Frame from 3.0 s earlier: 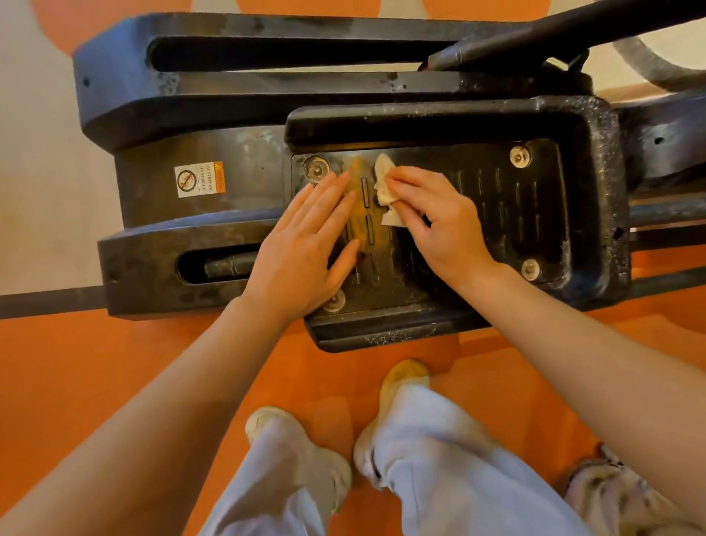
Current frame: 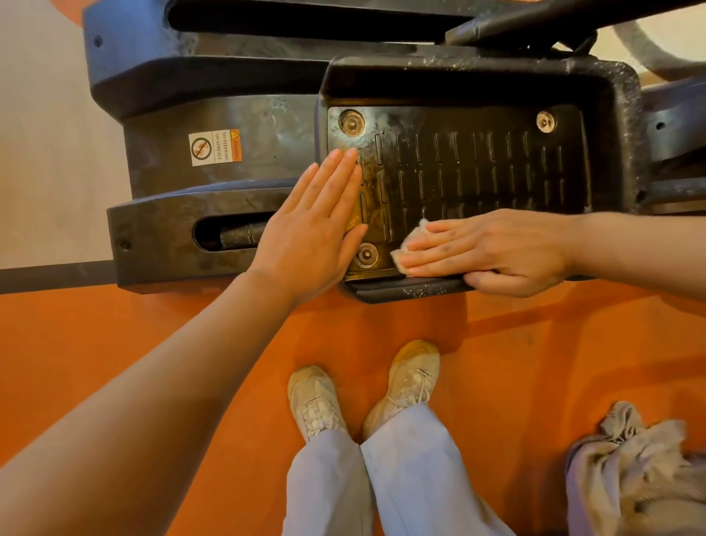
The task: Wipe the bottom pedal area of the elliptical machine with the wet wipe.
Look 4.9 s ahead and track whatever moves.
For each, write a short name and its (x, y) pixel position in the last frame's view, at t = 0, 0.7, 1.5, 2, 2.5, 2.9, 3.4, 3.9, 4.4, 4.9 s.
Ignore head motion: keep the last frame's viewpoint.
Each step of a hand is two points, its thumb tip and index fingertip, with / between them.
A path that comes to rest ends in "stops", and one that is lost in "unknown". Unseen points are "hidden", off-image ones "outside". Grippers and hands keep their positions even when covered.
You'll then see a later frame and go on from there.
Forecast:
white wet wipe: (413, 245) (481, 228) (538, 219) (527, 235) (528, 226) (539, 242) (558, 236) (577, 222) (598, 239) (600, 240)
left hand: (366, 220)/(355, 163) (382, 217)/(368, 162) (403, 224)/(414, 180) (425, 212)/(442, 172) (413, 213)/(441, 172) stops
right hand: (447, 271)/(403, 257) (401, 231)/(448, 219) (478, 209)/(535, 211) (466, 225)/(512, 224) (474, 189)/(520, 212) (494, 185)/(532, 236) (519, 186)/(554, 230) (563, 205)/(613, 219) (550, 197)/(595, 232) (558, 182)/(595, 228)

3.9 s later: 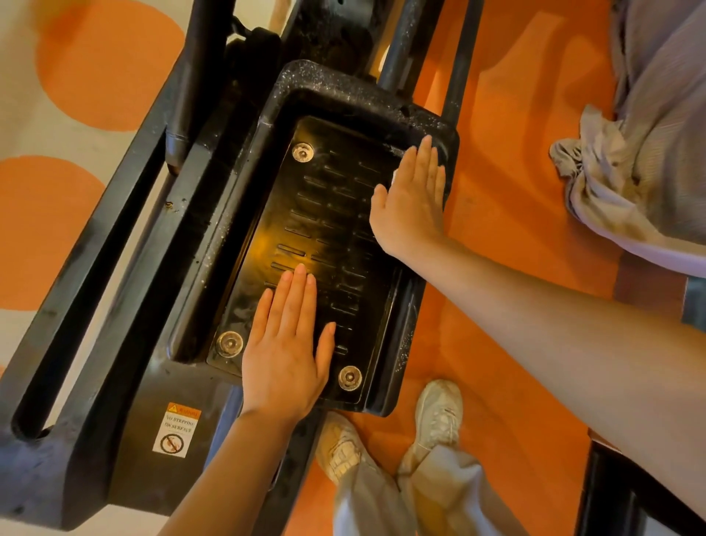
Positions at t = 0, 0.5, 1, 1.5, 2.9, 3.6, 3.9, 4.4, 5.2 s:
white wet wipe: (402, 176) (423, 160) (424, 159) (424, 160) (423, 159) (435, 221) (430, 238) (405, 347) (419, 300)
left hand: (328, 321)/(303, 276) (328, 322)/(305, 277) (327, 320)/(304, 275) (328, 319)/(305, 274) (329, 319)/(304, 275) (355, 302)/(322, 262) (368, 309)/(335, 268) (356, 323)/(325, 283) (358, 314)/(326, 273)
right hand: (382, 182)/(413, 145) (368, 180)/(414, 155) (360, 169)/(411, 152) (355, 180)/(415, 156) (378, 190)/(411, 163) (439, 237)/(429, 235) (435, 250)/(413, 239) (397, 383)/(375, 360) (407, 316)/(386, 275)

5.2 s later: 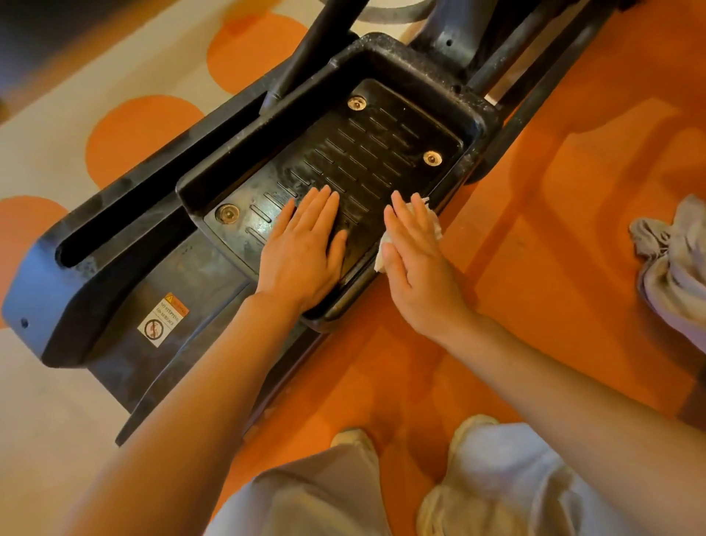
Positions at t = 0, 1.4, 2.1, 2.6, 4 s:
white wet wipe: (406, 234) (454, 172) (475, 119) (434, 84) (385, 49)
left hand: (344, 229)/(333, 189) (386, 183)/(358, 152) (387, 193)/(367, 162) (388, 146)/(355, 113) (392, 126)/(356, 100)
right hand: (387, 239)/(384, 203) (465, 165)/(455, 138) (475, 132)/(473, 98) (458, 104)/(441, 58) (390, 71)/(391, 15)

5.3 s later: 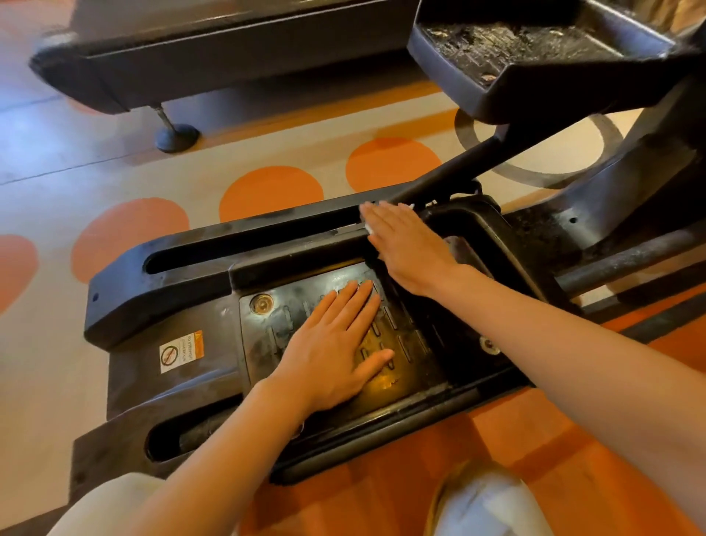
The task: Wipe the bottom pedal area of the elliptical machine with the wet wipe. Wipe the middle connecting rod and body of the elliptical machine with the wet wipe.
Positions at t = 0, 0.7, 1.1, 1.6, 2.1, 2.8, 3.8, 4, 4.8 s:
white wet wipe: (381, 222) (267, 263) (306, 252) (353, 240) (399, 228) (433, 326) hidden hidden hidden
left hand: (393, 348)/(381, 282) (361, 375)/(367, 315) (359, 377)/(366, 316) (359, 376)/(365, 315) (360, 375)/(367, 313) (366, 368)/(371, 308) unknown
right hand: (372, 232)/(364, 200) (280, 269)/(245, 246) (336, 258)/(290, 239) (280, 277)/(238, 255) (422, 253)/(390, 227) (447, 326)/(413, 304) unknown

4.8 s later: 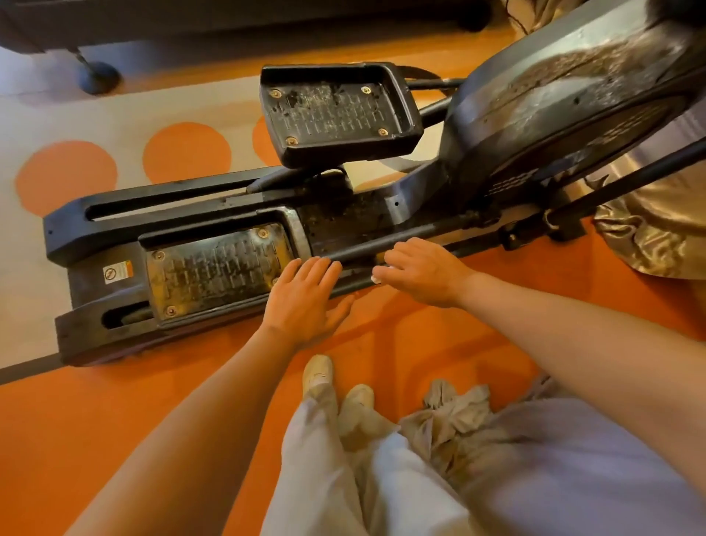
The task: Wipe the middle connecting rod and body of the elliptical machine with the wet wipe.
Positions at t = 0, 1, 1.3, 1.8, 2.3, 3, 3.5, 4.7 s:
white wet wipe: (378, 277) (336, 268) (324, 266) (316, 260) (335, 260) (358, 253) (371, 246) (408, 232)
left hand: (352, 296)/(331, 272) (331, 282)/(313, 263) (322, 273)/(311, 259) (319, 275)/(313, 263) (319, 269)/(312, 257) (336, 267)/(329, 250) (346, 254)/(337, 236) (355, 259)/(364, 242)
right hand: (390, 275)/(380, 271) (338, 266)/(334, 262) (325, 273)/(313, 269) (331, 267)/(313, 267) (345, 266)/(331, 255) (366, 258)/(352, 252) (382, 249)/(367, 241) (426, 235)/(409, 230)

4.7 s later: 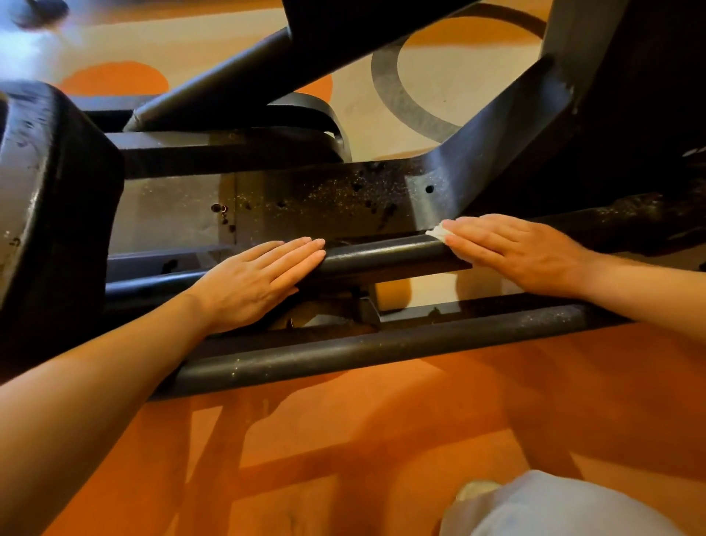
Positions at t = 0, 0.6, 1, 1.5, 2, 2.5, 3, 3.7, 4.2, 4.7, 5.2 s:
white wet wipe: (442, 234) (473, 239) (442, 234) (576, 216) (625, 214) (545, 220) (613, 219) outside outside outside (683, 211)
left hand: (293, 285)/(321, 247) (307, 279)/(328, 242) (351, 273)/(381, 239) (410, 264)/(434, 229) (413, 267)/(436, 232) (413, 266)/(440, 232) (401, 269)/(441, 240) (473, 266)/(490, 231) (475, 265)/(489, 231) (487, 261)/(487, 231) (483, 263)/(488, 231)
right hand: (491, 247)/(446, 228) (485, 254)/(463, 207) (447, 254)/(434, 212) (511, 235)/(558, 199) (569, 218)/(613, 191) (543, 231)/(528, 197) (620, 217)/(619, 189) (656, 207)/(671, 178) (677, 195)/outside (683, 197)/outside (650, 218)/(662, 183)

